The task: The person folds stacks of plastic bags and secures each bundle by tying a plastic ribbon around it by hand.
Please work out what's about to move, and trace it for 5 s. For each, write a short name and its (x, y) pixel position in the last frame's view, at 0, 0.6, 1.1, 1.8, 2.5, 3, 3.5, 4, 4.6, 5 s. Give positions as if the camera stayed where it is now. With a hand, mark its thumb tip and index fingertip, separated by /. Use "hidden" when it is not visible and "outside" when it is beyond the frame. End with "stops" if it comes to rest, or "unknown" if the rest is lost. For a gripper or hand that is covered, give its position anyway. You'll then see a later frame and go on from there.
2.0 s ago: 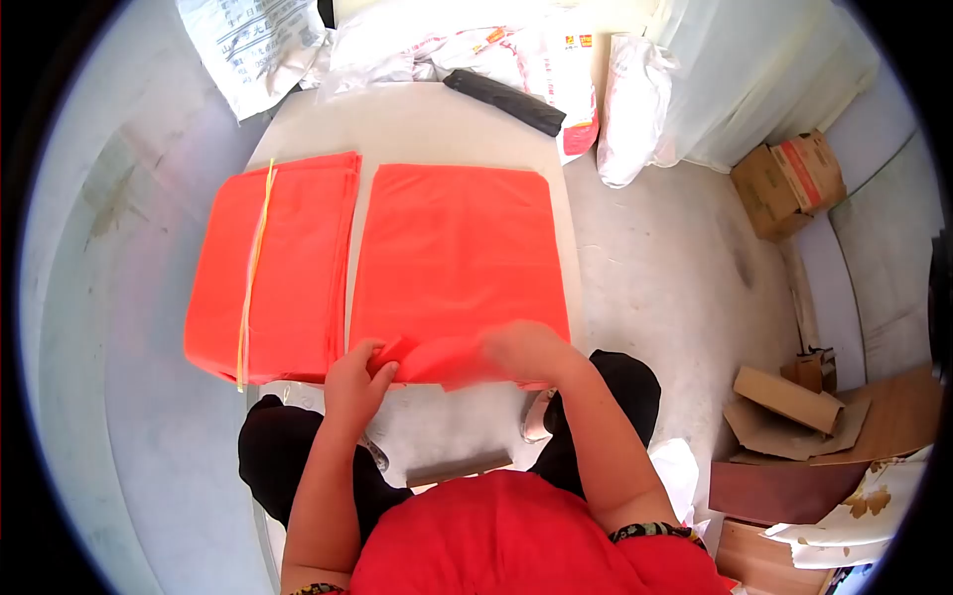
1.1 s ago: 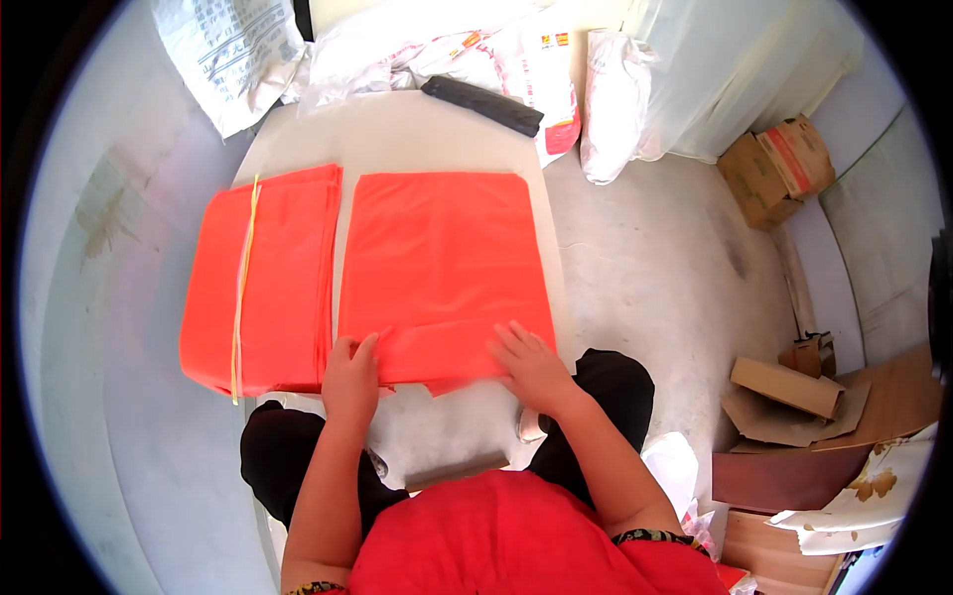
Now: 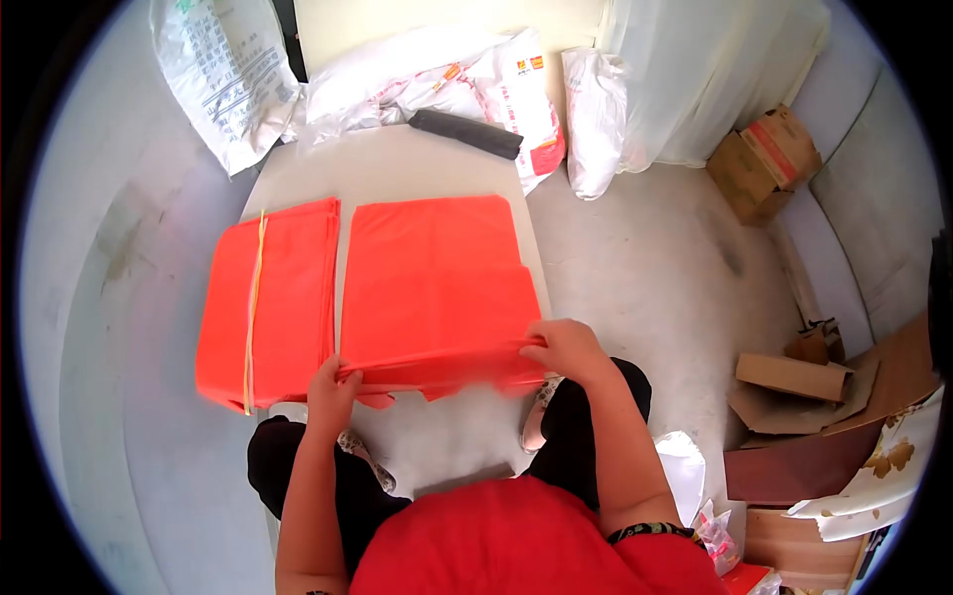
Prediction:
folded bundle of red plastic bags: (444, 339) (443, 336) (448, 339) (443, 350) (449, 325) (459, 340) (459, 355) (461, 363) (457, 359) (456, 367)
left hand: (357, 375)/(354, 371) (366, 337)/(356, 334) (396, 371)/(394, 337) (370, 378)/(371, 374) (414, 353)/(425, 318) (399, 353)/(405, 332) (441, 416)/(447, 400) (439, 418)/(447, 403) (450, 429)/(450, 403) (447, 431)/(448, 405)
right hand: (527, 351)/(536, 343) (516, 317)/(521, 310) (514, 367)/(498, 343) (539, 359)/(524, 352) (487, 350)/(473, 315) (530, 311)/(516, 295) (489, 355)/(497, 326) (482, 370)/(496, 331) (469, 379)/(470, 347) (462, 358)/(489, 318)

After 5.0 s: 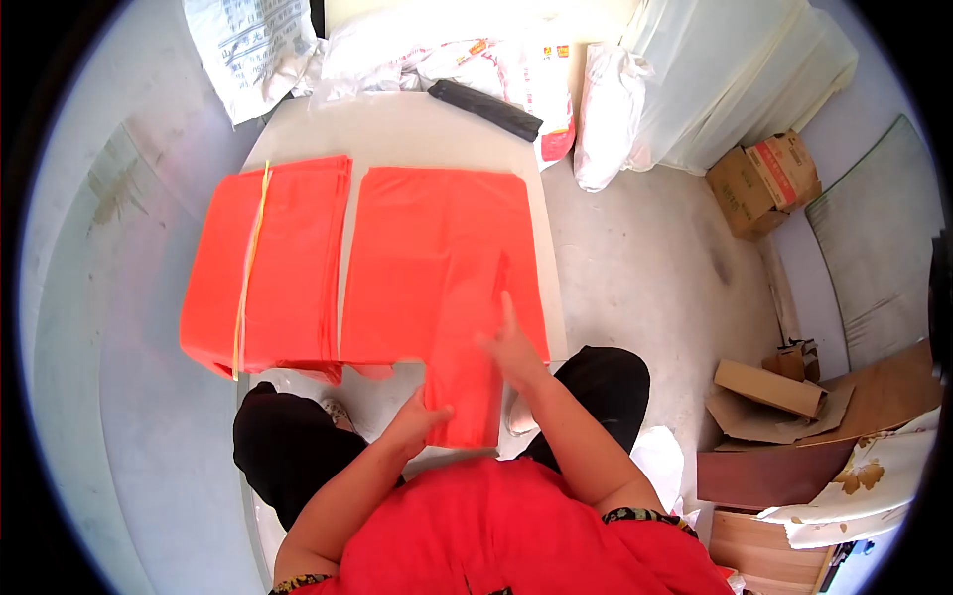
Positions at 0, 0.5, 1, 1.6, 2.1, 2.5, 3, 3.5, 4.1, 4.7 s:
yellow plastic ribbon: (247, 268) (247, 268) (247, 268) (247, 268) (247, 268) (247, 268) (247, 268) (253, 250) (236, 264) (289, 241)
left hand: (454, 408)/(454, 381) (452, 410)/(452, 376) (450, 396)/(448, 370) (448, 401)/(452, 389) (450, 404)/(457, 393) (463, 408)/(473, 390) (456, 414)/(454, 396) (236, 346)/(233, 338) (197, 353)/(195, 350) (331, 297)/(336, 300)
right hand: (477, 334)/(503, 296) (468, 300)/(499, 266) (472, 294)/(473, 261) (435, 309)/(437, 268) (435, 299)/(442, 258) (489, 328)/(524, 293) (480, 343)/(513, 302) (481, 342)/(498, 309) (484, 339)/(486, 319) (492, 327)/(474, 323)

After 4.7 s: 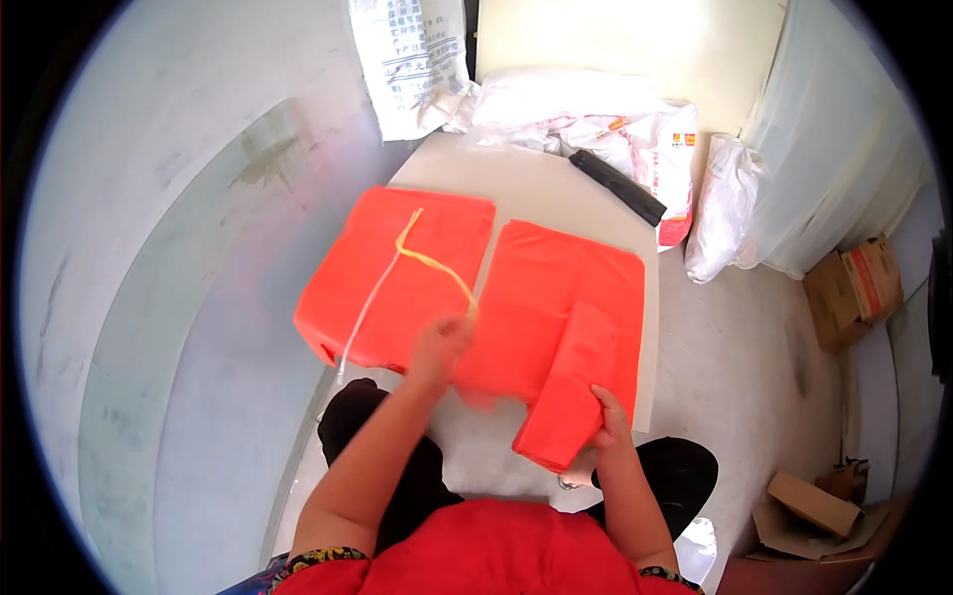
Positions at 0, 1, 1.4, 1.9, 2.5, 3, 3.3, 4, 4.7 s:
folded bundle of red plastic bags: (573, 384) (580, 380) (584, 373) (574, 369) (579, 368) (578, 366) (578, 366) (583, 365) (587, 362)
yellow plastic ribbon: (435, 263) (538, 326) (538, 326) (544, 336) (613, 375) (612, 351) (616, 357) (545, 344) (544, 347)
left hand: (467, 322)/(470, 326) (435, 299)/(422, 282) (575, 386)/(563, 346) (557, 385)/(561, 346) (562, 387)/(564, 348) (543, 342)/(548, 330) (532, 344)/(530, 345) (560, 347)/(566, 342) (551, 344)/(553, 337)
right hand: (594, 386)/(578, 379) (590, 388)/(583, 380) (598, 377)/(587, 374) (638, 394)/(640, 395) (671, 369)/(653, 357) (616, 368)/(615, 353) (620, 376)/(621, 365) (556, 353)/(557, 344) (566, 346)/(565, 335)

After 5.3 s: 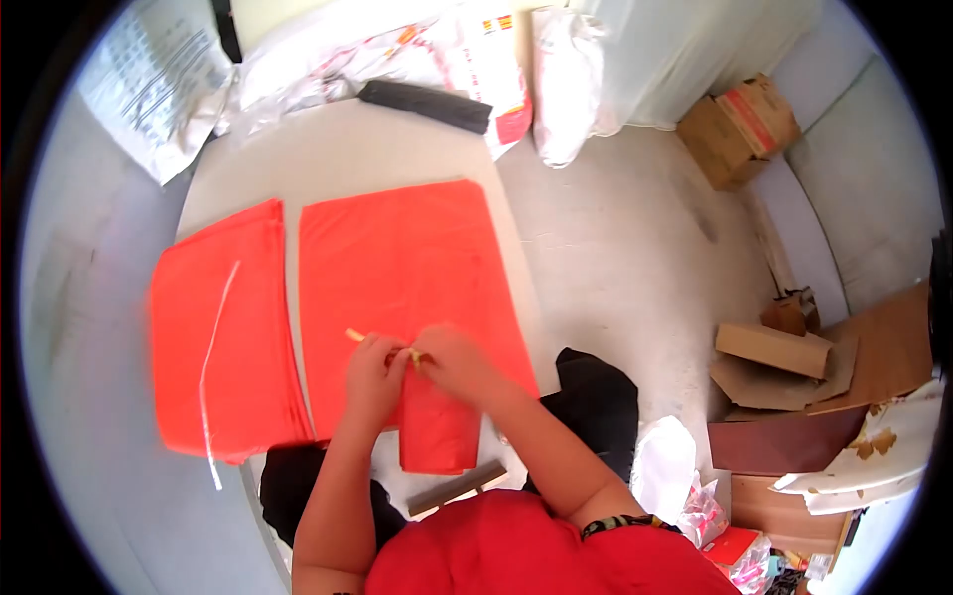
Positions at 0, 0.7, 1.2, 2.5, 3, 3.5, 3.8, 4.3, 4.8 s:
yellow plastic ribbon: (410, 356) (405, 352) (390, 358) (405, 348) (398, 347) (397, 356) (395, 355) (406, 365) (414, 372)
left hand: (402, 353)/(400, 349) (376, 357)/(374, 356) (383, 361)/(374, 360) (398, 362)/(398, 362) (394, 363)/(390, 361) (393, 359)/(392, 364) (392, 358)/(393, 362) (380, 352)/(373, 349) (413, 409)/(405, 385)
right hand: (419, 359)/(420, 357) (435, 353)/(432, 343) (399, 356)/(408, 369) (403, 353)/(408, 350) (407, 360)/(396, 346) (404, 357)/(398, 345) (407, 364)/(401, 361) (434, 372)/(428, 345) (444, 383)/(471, 336)

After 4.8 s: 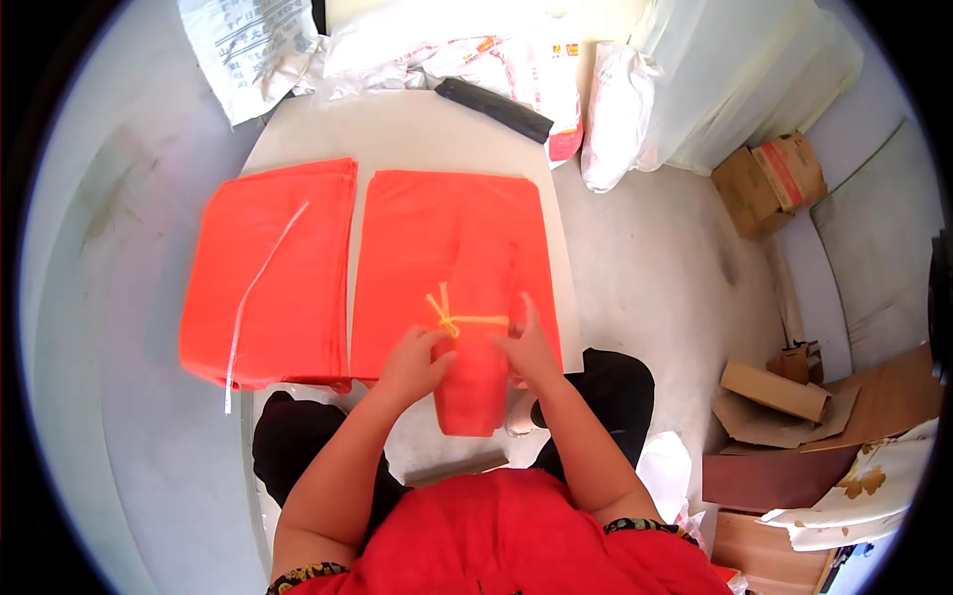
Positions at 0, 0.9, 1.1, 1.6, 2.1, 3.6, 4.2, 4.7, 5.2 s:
folded bundle of red plastic bags: (476, 330) (452, 339) (461, 327) (467, 330) (467, 330) (467, 343) (500, 352) (516, 377) (494, 423)
yellow plastic ribbon: (465, 320) (451, 318) (463, 309) (470, 310) (449, 316) (458, 313) (505, 332) (513, 353) (490, 391)
left hand: (454, 356)/(449, 336) (432, 354)/(434, 343) (446, 351)/(440, 329) (446, 374)/(443, 362) (453, 398)/(453, 389) (413, 378)/(425, 349) (451, 401)/(462, 375) (480, 428)/(480, 393) (467, 378)/(475, 372)
right hand: (490, 333)/(517, 301) (474, 342)/(473, 317) (481, 343)/(495, 309) (491, 322)/(504, 296) (448, 304)/(440, 283) (468, 312)/(473, 285) (513, 352)/(532, 328) (513, 382)/(527, 349) (505, 435)/(509, 387)

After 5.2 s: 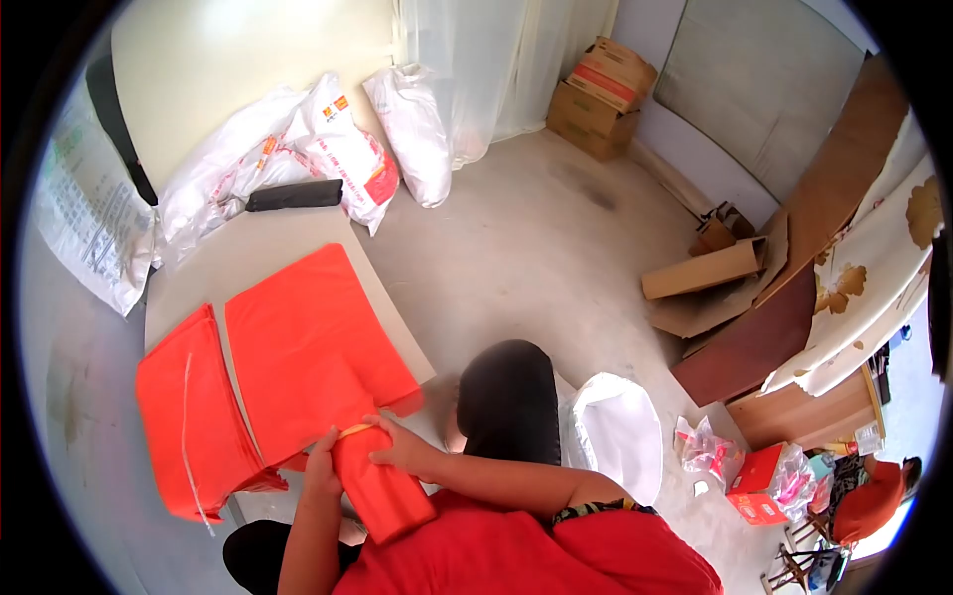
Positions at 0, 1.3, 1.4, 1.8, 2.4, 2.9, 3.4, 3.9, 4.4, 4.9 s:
folded bundle of red plastic bags: (365, 454) (175, 462) (177, 461) (179, 463) (186, 451) stops
yellow plastic ribbon: (354, 430) (171, 452) stops
left hand: (333, 428)/(345, 420) (210, 494)/(202, 491) (213, 493)/(201, 488) (215, 511)/(200, 511) (235, 488)/(219, 475) (305, 431)/(287, 399) (303, 420)/(281, 395) unknown
right hand: (370, 459)/(361, 420) (238, 486)/(235, 468) (244, 482)/(242, 471) (321, 463)/(316, 457) (501, 355)/(508, 343) (503, 345)/(508, 335) (500, 345)/(507, 336) (498, 344)/(506, 335) (493, 344)/(500, 335) (491, 342)/(498, 334)

